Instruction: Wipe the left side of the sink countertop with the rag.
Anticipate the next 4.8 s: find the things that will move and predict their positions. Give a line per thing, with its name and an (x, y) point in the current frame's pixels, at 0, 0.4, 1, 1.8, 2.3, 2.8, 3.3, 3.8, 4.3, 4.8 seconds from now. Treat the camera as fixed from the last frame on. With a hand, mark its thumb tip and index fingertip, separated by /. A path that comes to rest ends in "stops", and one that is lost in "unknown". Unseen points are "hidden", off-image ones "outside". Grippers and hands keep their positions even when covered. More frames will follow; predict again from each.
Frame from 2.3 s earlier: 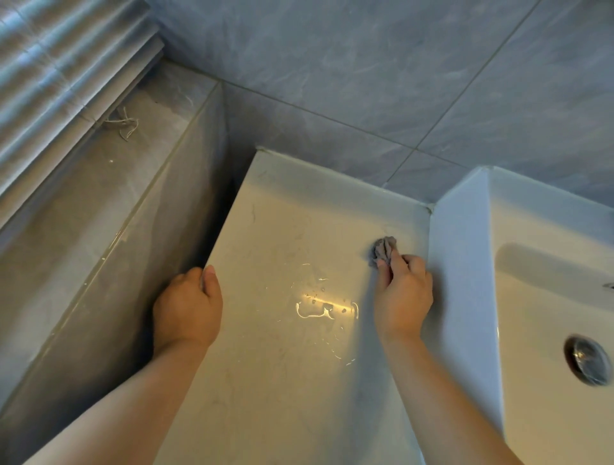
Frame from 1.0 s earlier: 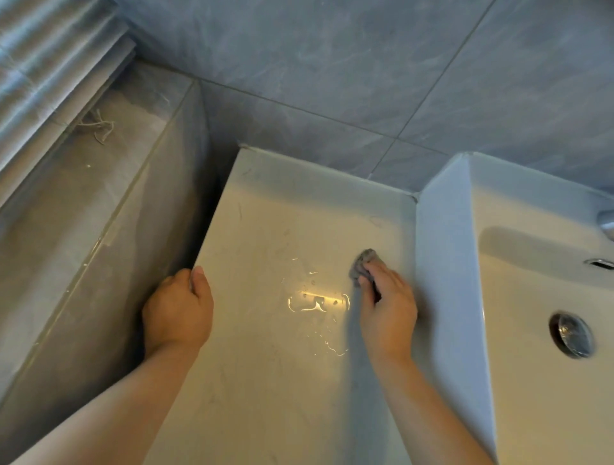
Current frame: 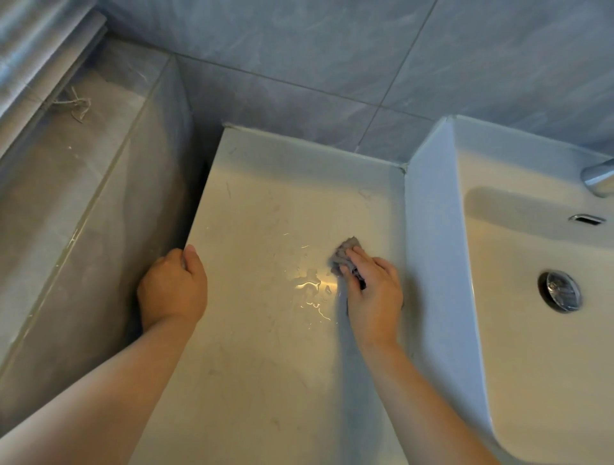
small gray rag: (347, 258) (366, 239) (322, 272) (290, 246) (294, 203) (259, 222) (233, 297) (227, 192) (192, 272) (199, 208)
left hand: (185, 245)/(183, 268) (185, 247)/(184, 268) (184, 247)/(184, 268) (185, 246)/(185, 268) (185, 247)/(187, 269) (186, 248)/(188, 272) (171, 332)/(163, 323) (167, 330)/(175, 332) stops
right hand: (347, 268)/(349, 249) (368, 238)/(369, 219) (330, 278)/(324, 264) (299, 249)/(293, 237) (296, 197)/(289, 187) (267, 222)/(260, 210) (237, 288)/(224, 281) (230, 188)/(222, 183) (202, 269)/(187, 259) (204, 201)/(193, 195)

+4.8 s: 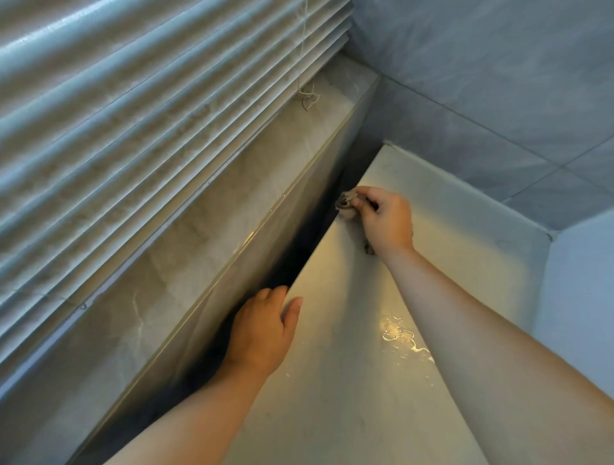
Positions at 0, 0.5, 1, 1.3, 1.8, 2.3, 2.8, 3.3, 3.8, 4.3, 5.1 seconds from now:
small gray rag: (350, 204) (317, 253) (305, 326) (399, 267) (360, 314) (398, 367) (427, 301) (389, 386) (494, 314) (444, 360) (509, 370)
left hand: (299, 296)/(292, 302) (294, 318)/(277, 288) (275, 369)/(265, 320) (280, 370)/(266, 321) (286, 374)/(269, 325) (315, 418)/(297, 359) (318, 418)/(297, 358) (319, 420)/(296, 362) (321, 422)/(296, 359) (317, 419)/(294, 361) (317, 427)/(297, 356)
right hand: (357, 199)/(349, 192) (324, 248)/(316, 239) (313, 319)/(299, 314) (397, 250)/(391, 246) (368, 312)/(361, 301) (399, 354)/(392, 344) (436, 299)/(427, 289) (399, 383)/(390, 370) (501, 321)/(499, 301) (447, 389)/(453, 363) (476, 380)/(515, 370)

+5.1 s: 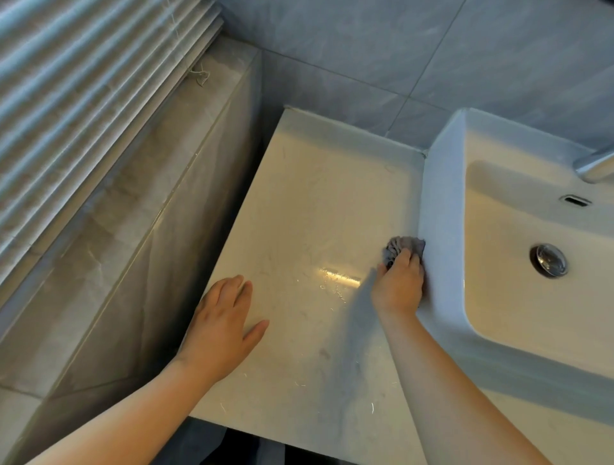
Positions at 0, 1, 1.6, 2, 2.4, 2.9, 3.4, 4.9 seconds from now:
small gray rag: (403, 251) (392, 301) (377, 297) (367, 320) (370, 301) (378, 279) (316, 316) (203, 291)
left hand: (266, 318)/(245, 283) (267, 321)/(249, 278) (268, 323)/(249, 278) (267, 323)/(248, 279) (266, 323)/(248, 278) (264, 323)/(248, 277) (240, 339)/(230, 300) (175, 390)/(177, 357)
right hand: (383, 265)/(408, 251) (402, 307)/(409, 290) (375, 314)/(380, 294) (391, 306)/(403, 286) (364, 313)/(368, 290) (376, 287)/(382, 270) (325, 313)/(315, 290) (208, 303)/(197, 292)

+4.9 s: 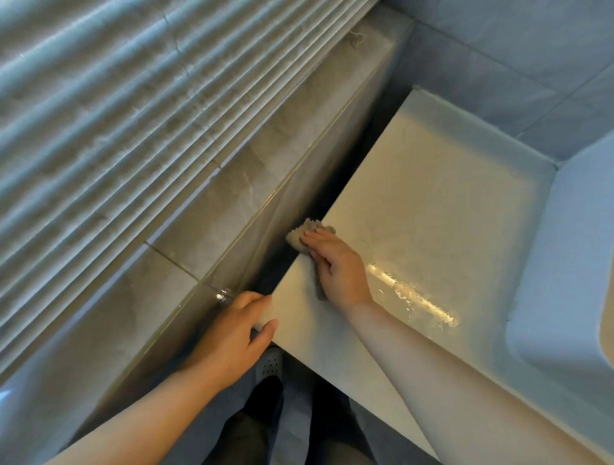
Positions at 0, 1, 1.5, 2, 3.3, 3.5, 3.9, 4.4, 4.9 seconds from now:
small gray rag: (310, 240) (404, 252) (348, 298) (425, 277) (463, 307) (463, 295) (411, 331) (492, 330) (429, 331)
left hand: (275, 316)/(278, 291) (307, 356)/(294, 315) (307, 357)/(290, 305) (311, 355)/(293, 303) (351, 360)/(342, 312) (359, 367)/(341, 313) (351, 370)/(336, 316) (355, 372)/(342, 312) (353, 375)/(341, 313)
right hand: (314, 251)/(302, 240) (412, 246)/(400, 232) (355, 309)/(340, 296) (434, 275)/(425, 256) (473, 325)/(475, 306) (480, 317)/(476, 299) (424, 356)/(420, 338) (509, 352)/(513, 337) (442, 355)/(442, 336)

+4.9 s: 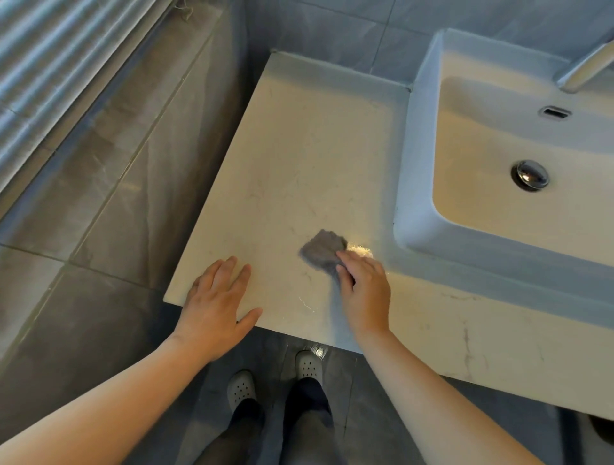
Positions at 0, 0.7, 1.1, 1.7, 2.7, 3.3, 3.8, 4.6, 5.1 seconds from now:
small gray rag: (326, 252) (414, 284) (333, 298) (384, 316) (456, 299) (415, 274) (371, 272) (467, 288) (420, 308)
left hand: (259, 306)/(246, 263) (260, 306)/(247, 260) (257, 308)/(247, 261) (257, 311)/(247, 262) (307, 299)/(295, 255) (404, 313)/(393, 264) (373, 231)/(380, 246) (447, 293)/(435, 295) (400, 276)/(387, 264)
right hand: (340, 267)/(339, 253) (416, 306)/(423, 293) (341, 318)/(346, 299) (379, 341)/(389, 327) (463, 298)/(479, 288) (437, 252)/(428, 237) (414, 272)/(408, 256) (501, 317)/(488, 316) (442, 300)/(447, 275)

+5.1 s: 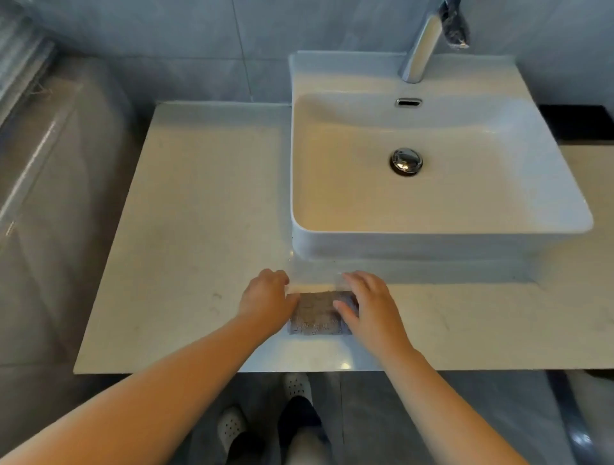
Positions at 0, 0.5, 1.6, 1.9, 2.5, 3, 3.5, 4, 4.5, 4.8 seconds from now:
small gray rag: (320, 313) (316, 313) (270, 343) (257, 332) (253, 260) (172, 369) (251, 297) (119, 352) (114, 283) (71, 343)
left hand: (296, 288)/(287, 279) (240, 307)/(241, 302) (162, 368)/(158, 330) (163, 372)/(153, 328) (150, 379)/(151, 327) (126, 390)/(116, 344) (115, 396)/(112, 350) (58, 453)/(53, 424) (47, 463)/(47, 440) outside/(42, 452)
right hand: (336, 300)/(340, 274) (320, 318)/(325, 306) (264, 358)/(276, 334) (260, 343)/(266, 321) (249, 265)/(259, 252) (176, 372)/(177, 353) (249, 306)/(260, 290) (116, 362)/(123, 342) (115, 285)/(118, 272) (72, 344)/(75, 328)

